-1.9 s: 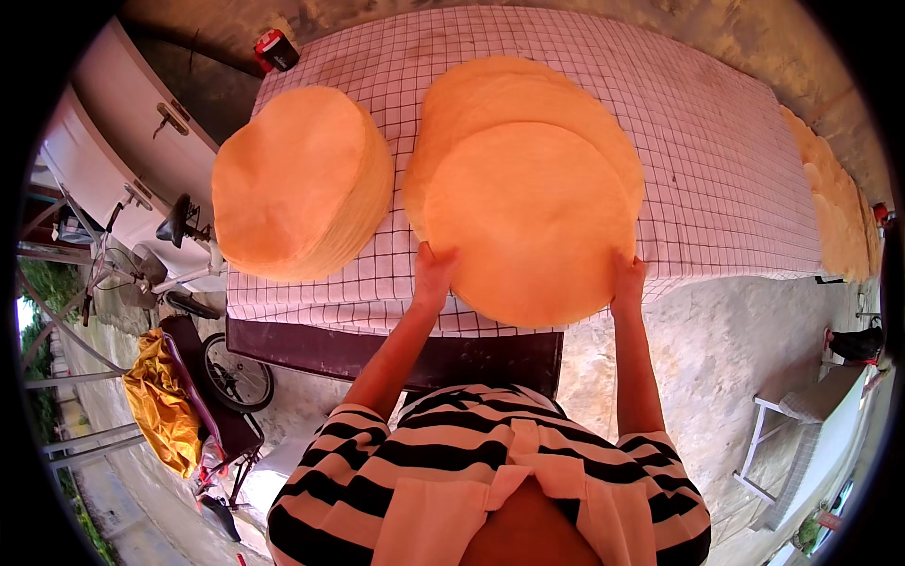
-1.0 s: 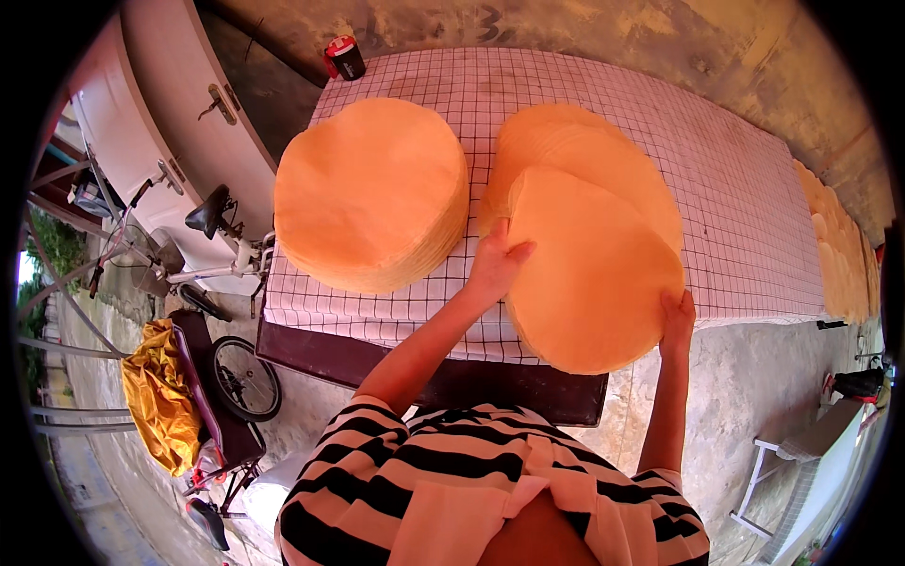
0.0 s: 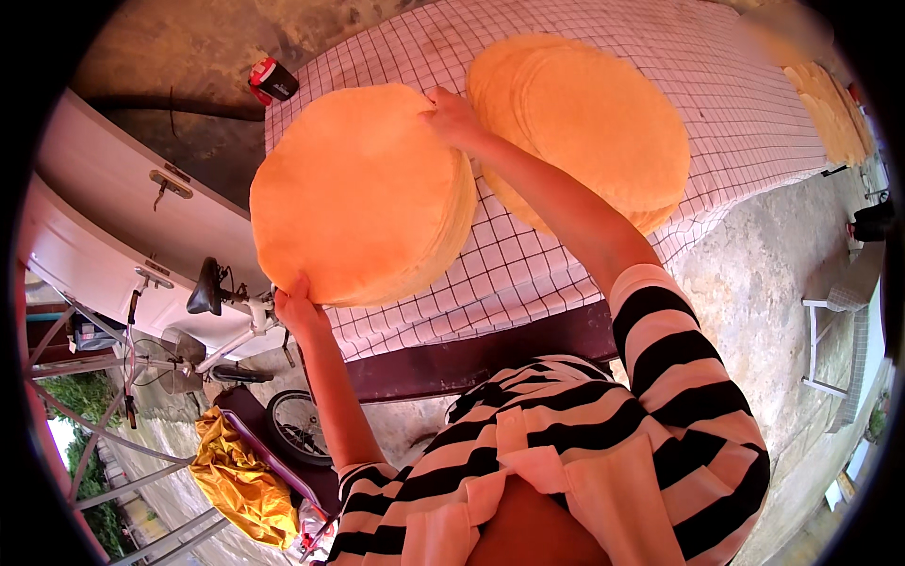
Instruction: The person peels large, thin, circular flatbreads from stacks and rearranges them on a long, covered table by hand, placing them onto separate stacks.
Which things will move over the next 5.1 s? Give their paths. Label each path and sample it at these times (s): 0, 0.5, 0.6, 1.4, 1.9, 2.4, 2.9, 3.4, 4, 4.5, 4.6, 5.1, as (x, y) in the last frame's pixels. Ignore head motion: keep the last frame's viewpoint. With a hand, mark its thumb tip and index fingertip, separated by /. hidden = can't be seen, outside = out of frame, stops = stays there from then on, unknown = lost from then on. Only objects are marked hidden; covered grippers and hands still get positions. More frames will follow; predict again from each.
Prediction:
bunch of round yellow flatbreads: (597, 127) (597, 127) (597, 127) (597, 127) (605, 128) (626, 121) (624, 130) (613, 123) (615, 123) (643, 76) (636, 86) (606, 123)
left hand: (300, 274)/(293, 269) (289, 285)/(286, 285) (264, 282)/(254, 283) (384, 285)/(364, 253) (614, 206)/(619, 185) (638, 69)/(639, 64) (624, 122)/(629, 117) (608, 176)/(621, 167) (619, 142)/(612, 136) (652, 75)/(667, 62) (640, 130)/(656, 118) (598, 180)/(612, 164)
right hand: (419, 113)/(429, 104) (439, 112)/(454, 97) (441, 126)/(455, 108) (622, 189)/(613, 187) (657, 184)/(652, 180) (670, 199)/(666, 200) (665, 182)/(659, 184) (662, 177)/(657, 177) (678, 175)/(668, 177) (681, 179)/(676, 180) (676, 176)/(672, 177) (666, 177)/(665, 175)

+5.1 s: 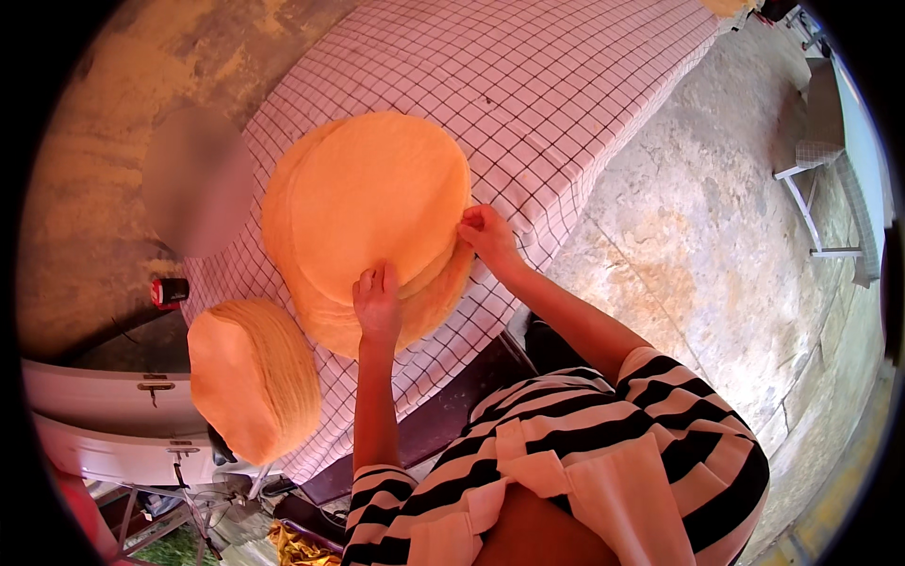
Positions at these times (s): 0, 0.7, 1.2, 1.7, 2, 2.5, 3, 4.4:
bunch of round yellow flatbreads: (379, 207) (378, 207) (355, 176) (375, 209) (382, 209) (314, 163) (378, 203) (372, 209)
left hand: (387, 283)/(389, 262) (401, 265)/(396, 248) (364, 254)/(369, 235) (414, 250)/(410, 242) (430, 255)/(423, 248) (308, 223)/(310, 204) (414, 265)/(412, 246) (404, 267)/(401, 246)
right hand: (461, 226)/(466, 217) (449, 215)/(450, 210) (472, 211)/(474, 206) (449, 226)/(450, 227) (447, 226)/(448, 226) (490, 198)/(484, 202) (465, 194)/(464, 195) (459, 211)/(461, 212)

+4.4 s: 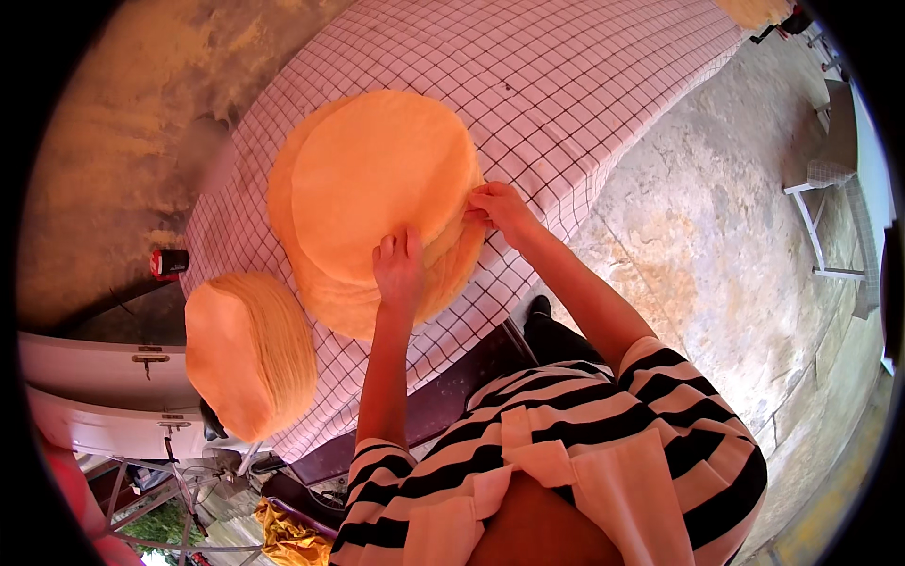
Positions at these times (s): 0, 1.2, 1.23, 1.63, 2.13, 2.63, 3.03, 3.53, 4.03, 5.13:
bunch of round yellow flatbreads: (382, 187) (376, 177) (375, 176) (334, 131) (380, 178) (380, 181) (301, 89) (424, 226) (423, 239) (412, 266)
left hand: (410, 247)/(410, 226) (399, 249)/(399, 229) (402, 248)/(400, 228) (307, 189)/(309, 173) (391, 252)/(392, 234) (402, 251)/(404, 229) (263, 180)/(259, 159) (424, 317)/(425, 303) (379, 341)/(365, 329) (352, 307)/(346, 300)
right hand: (471, 194)/(473, 196) (454, 197)/(456, 199) (452, 194)/(454, 196) (482, 188)/(480, 187) (467, 197)/(468, 197) (454, 195)/(453, 199) (475, 175)/(454, 189) (506, 226)/(500, 220) (508, 255)/(505, 257) (506, 258)/(511, 259)

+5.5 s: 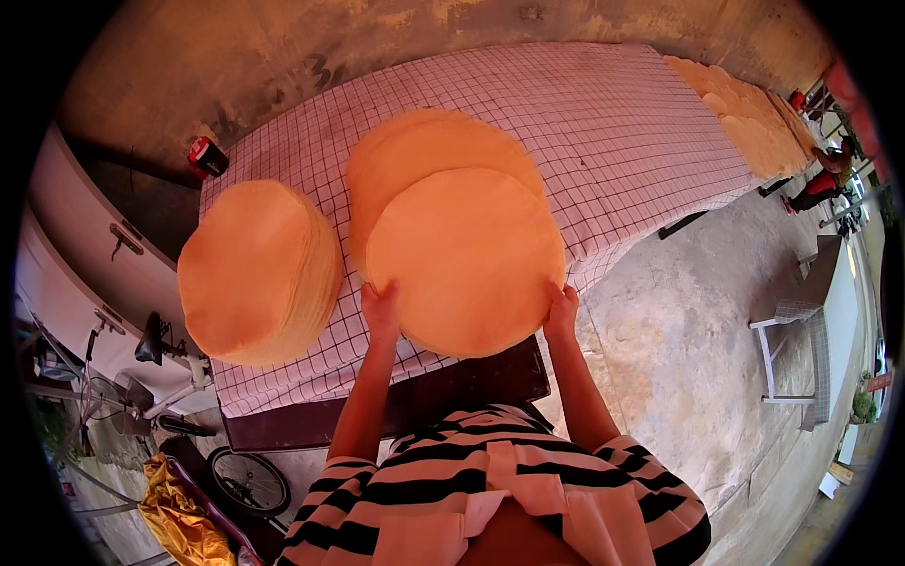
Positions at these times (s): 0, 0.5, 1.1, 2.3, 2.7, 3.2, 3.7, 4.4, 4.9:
bunch of round yellow flatbreads: (465, 262) (447, 240) (232, 268) (230, 277) (238, 272) stops
left hand: (394, 280)/(386, 278) (374, 229)/(365, 216) (198, 324)/(196, 327) (204, 338)/(193, 341) (221, 340)/(201, 338) (232, 332)/(205, 340) (237, 331)/(213, 342) (287, 326)/(264, 307) (436, 260)/(435, 249)
right hand: (546, 284)/(549, 285) (534, 223)/(538, 215) (288, 191)/(300, 181) (253, 200)/(250, 181) (230, 209)/(225, 181) (238, 209)/(232, 185) (256, 235)/(249, 206) (418, 296)/(415, 283) (513, 232)/(506, 234)

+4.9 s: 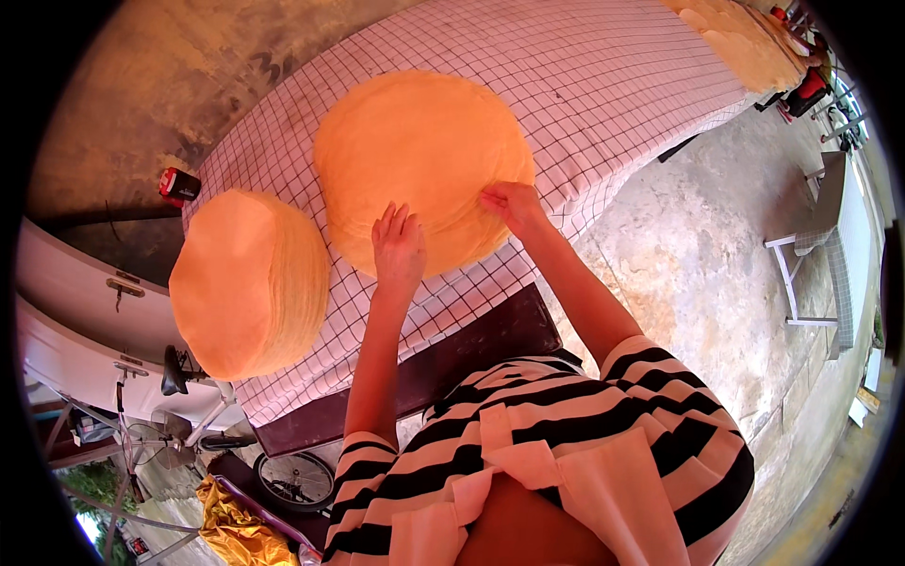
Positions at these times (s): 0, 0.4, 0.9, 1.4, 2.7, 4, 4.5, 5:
bunch of round yellow flatbreads: (424, 158) (424, 158) (424, 158) (423, 159) (391, 161) stops
left hand: (417, 231)/(413, 219) (445, 224)/(445, 209) (440, 221)/(442, 201) (442, 206)/(438, 200) (414, 205)/(420, 196) (384, 172)/(389, 157) (408, 209)/(413, 195) (419, 220)/(418, 203)
right hand: (495, 184)/(488, 187) (496, 189)/(494, 192) (482, 202)/(477, 206) (469, 200)/(465, 198) (458, 190)/(462, 193) (450, 188)/(453, 191) (479, 182)/(478, 182) (449, 177)/(449, 181)

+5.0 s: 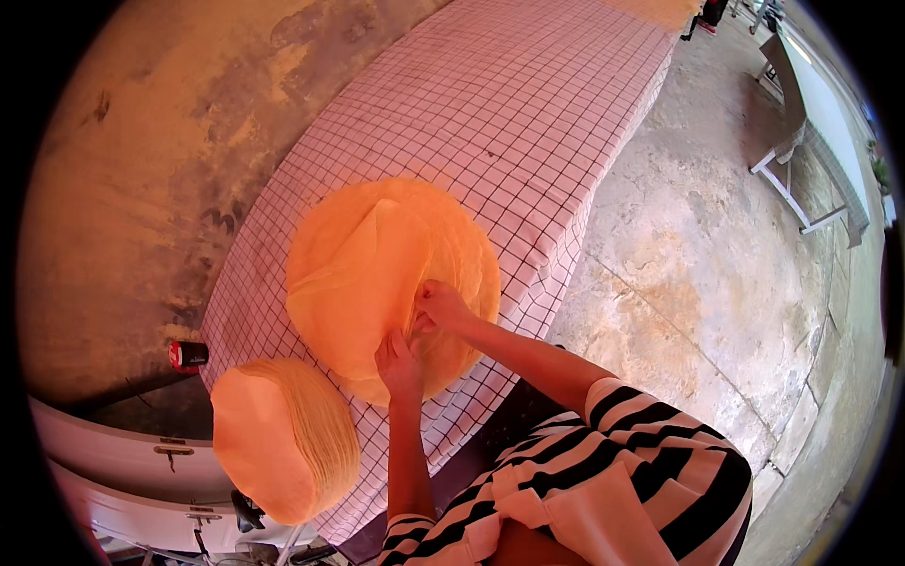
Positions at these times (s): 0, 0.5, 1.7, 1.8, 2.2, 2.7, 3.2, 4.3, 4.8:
bunch of round yellow flatbreads: (365, 287) (302, 251) (364, 284) (331, 267) (369, 280) (365, 274) (376, 278) (375, 280) (303, 241)
left hand: (405, 342)/(397, 329) (329, 307)/(330, 295) (372, 308)/(367, 308) (328, 280)/(326, 280) (368, 309)/(367, 302) (401, 310)/(401, 299) (427, 320)/(422, 309) (426, 317)/(419, 312) (303, 263)/(301, 255)
right hand: (415, 293)/(417, 297) (458, 258)/(460, 261) (431, 285)/(434, 290) (435, 286)/(438, 290) (460, 259)/(467, 254) (441, 274)/(444, 276) (443, 274)/(444, 275) (444, 276)/(445, 280) (488, 243)/(487, 253)

